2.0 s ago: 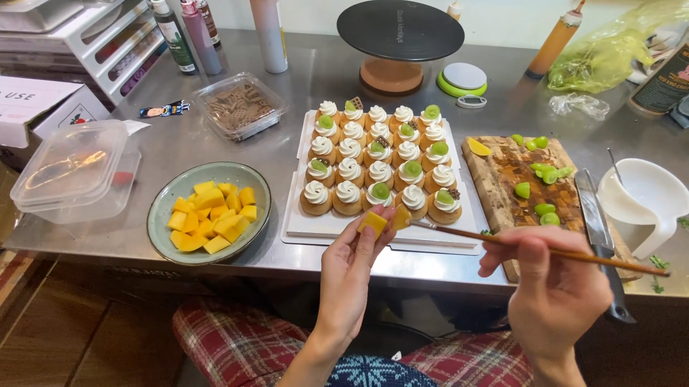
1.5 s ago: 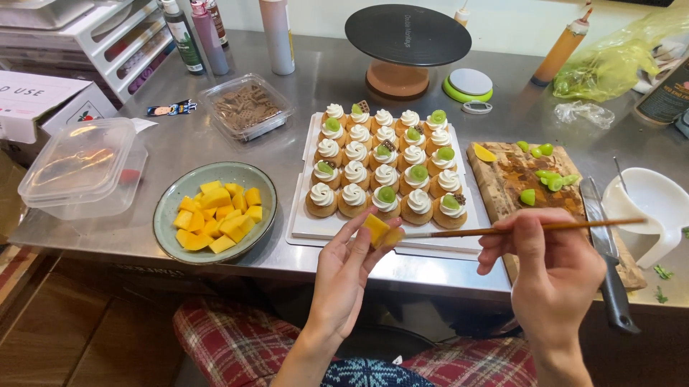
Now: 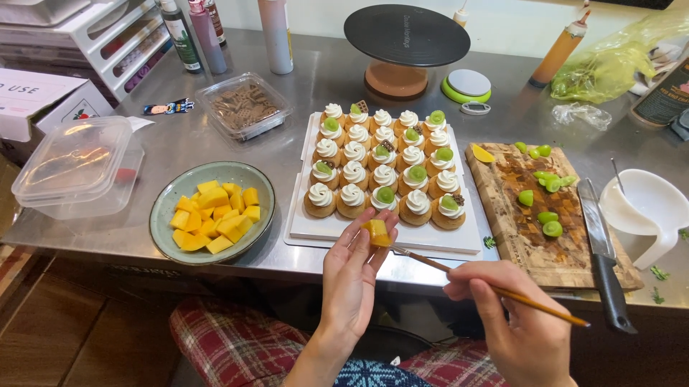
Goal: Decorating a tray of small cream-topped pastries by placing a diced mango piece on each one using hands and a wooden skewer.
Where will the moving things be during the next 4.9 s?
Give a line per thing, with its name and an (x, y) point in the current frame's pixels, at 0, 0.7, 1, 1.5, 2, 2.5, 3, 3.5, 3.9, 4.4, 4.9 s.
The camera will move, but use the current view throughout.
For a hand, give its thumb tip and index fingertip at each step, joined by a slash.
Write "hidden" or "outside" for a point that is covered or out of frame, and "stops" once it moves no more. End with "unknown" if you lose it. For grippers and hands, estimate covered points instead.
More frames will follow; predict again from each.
wooden-handled pastry brush: (481, 284) (469, 295) (502, 275) (507, 236) outside (687, 235) stops
diced mango piece: (377, 231) (376, 232) (372, 224) (372, 223) (398, 226) (418, 234) (387, 224) (382, 107) (338, 85) (333, 99) (331, 104)
left hand: (366, 229)/(373, 211) (365, 231)/(372, 217) (367, 229)/(369, 210) (374, 230)/(373, 209) (390, 229)/(394, 211) (412, 241)/(407, 225) (379, 237)/(373, 224) (285, 214)/(291, 196) (292, 232)/(290, 217) (302, 271)/(303, 256) (304, 274)/(310, 258)
right hand: (478, 280)/(458, 270) (459, 289)/(442, 278) (493, 271)/(485, 256) (510, 225)/(488, 227) outside outside (388, 237)/(388, 217) (379, 115)/(385, 102) (338, 89)/(340, 84) (333, 102)/(334, 98) (334, 108)/(335, 103)

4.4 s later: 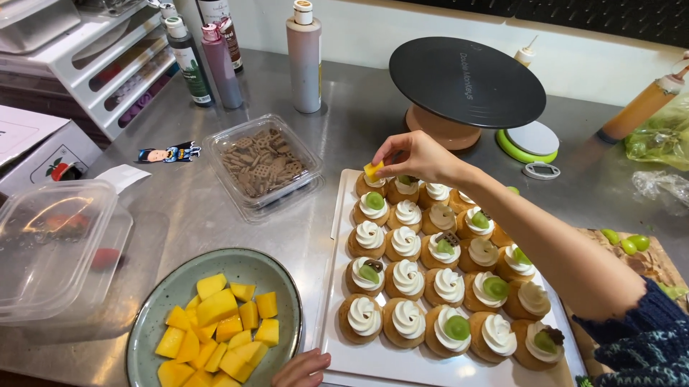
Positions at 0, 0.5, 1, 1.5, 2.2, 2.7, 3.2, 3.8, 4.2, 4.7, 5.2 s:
diced mango piece: hidden hidden hidden hidden (256, 303) (299, 328) outside outside outside outside outside
left hand: outside/(324, 375) (322, 386)/(330, 360) (238, 330)/(229, 291) (252, 334)/(244, 316) (276, 310)/(268, 294) (302, 352)/(308, 293) outside outside outside outside outside/(504, 385)
right hand: (374, 175)/(375, 169) (373, 180)/(375, 173) (422, 240)/(406, 225) outside/(428, 371) outside outside outside outside outside outside outside

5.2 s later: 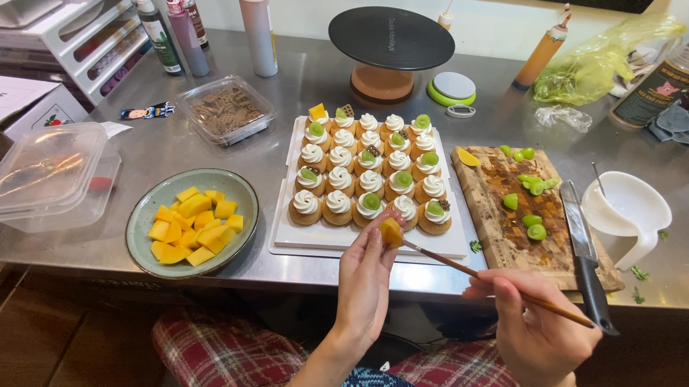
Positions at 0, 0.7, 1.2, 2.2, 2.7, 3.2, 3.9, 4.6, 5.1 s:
wooden-handled pastry brush: (489, 282) (441, 314) (483, 303) (489, 283) (617, 249) outside (642, 210) stops
diced mango piece: (391, 231) (378, 226) (388, 227) (378, 237) (395, 236) (421, 244) (413, 235) (369, 121) (367, 132)
left hand: (377, 230)/(390, 213) (361, 226)/(385, 211) (370, 229)/(389, 209) (359, 231)/(379, 214) (378, 230)/(401, 214) (403, 233)/(429, 225) (404, 229)/(406, 204) (310, 232)/(304, 215) (305, 230)/(306, 216)
right hand: (501, 276)/(490, 270) (461, 345)/(444, 322) (504, 313)/(482, 298) (509, 285)/(487, 276) (673, 255)/(633, 251) (668, 224)/(681, 252) (413, 250)/(399, 226) (371, 128)/(375, 120) (370, 136)/(375, 130)

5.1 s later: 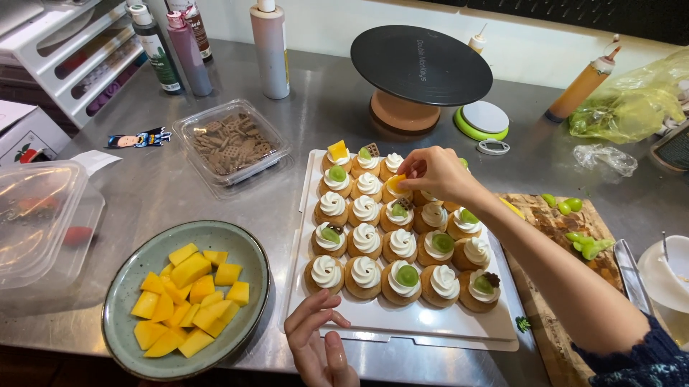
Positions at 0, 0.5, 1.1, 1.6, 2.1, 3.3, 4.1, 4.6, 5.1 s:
wooden-handled pastry brush: outside outside outside hidden hidden (478, 343) (541, 324) outside outside
diced mango piece: hidden hidden hidden hidden (184, 267) outside outside outside outside
left hand: (328, 334)/(330, 312) (331, 364)/(331, 335) outside/(471, 371) (338, 347)/(336, 321) (197, 274)/(194, 248) outside/(336, 352) outside/(403, 379) outside/(413, 359) outside/(417, 350)
right hand: (398, 187)/(403, 180) (615, 199)/(578, 192) outside (633, 200)/(611, 208) unknown

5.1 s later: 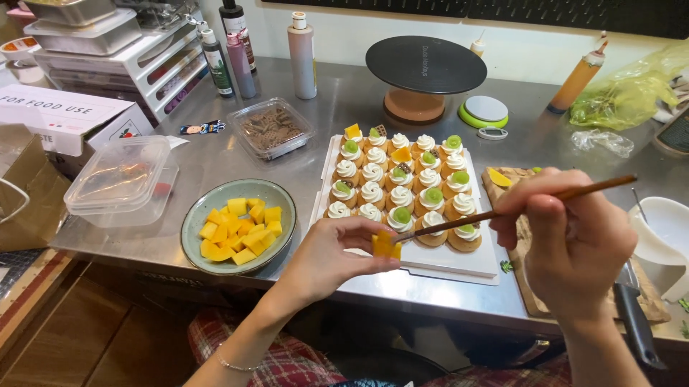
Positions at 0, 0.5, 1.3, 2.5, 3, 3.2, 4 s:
wooden-handled pastry brush: (508, 211) (600, 235) outside stops
diced mango piece: (385, 245) (398, 244) (453, 276) (372, 166) stops
left hand: (398, 269)/(393, 239) (411, 263)/(408, 239) (463, 299)/(465, 238) (284, 207)/(266, 188) (159, 230)/(157, 220) (200, 244)/(197, 225) (241, 243)/(250, 223)
right hand: (537, 189)/(505, 199) outside/(646, 241) (553, 273)/(543, 250) (372, 169)/(372, 163) (366, 162)/(368, 145) (369, 166)/(365, 150) (340, 245)/(333, 235)

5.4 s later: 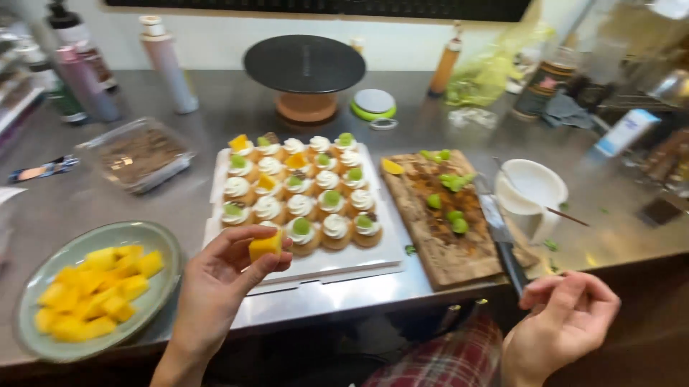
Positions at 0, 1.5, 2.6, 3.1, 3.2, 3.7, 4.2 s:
wooden-handled pastry brush: (557, 212) (493, 230) (477, 246) (489, 220) (452, 205) (460, 200) (603, 173)
diced mango piece: (266, 246) (354, 279) (341, 271) (345, 273) (353, 281) (356, 276) (357, 275)
left hand: (277, 259)/(275, 234) (367, 297)/(363, 263) (352, 291)/(349, 252) (360, 291)/(359, 254) (371, 295)/(368, 262) (376, 295)/(370, 257) (346, 268)/(364, 256)
right hand: (565, 273)/(559, 276) (523, 225)/(500, 232) (514, 240)/(487, 246) (532, 209)/(505, 219) (464, 192)/(445, 209) (473, 179)/(456, 202) (653, 167)/(625, 175)

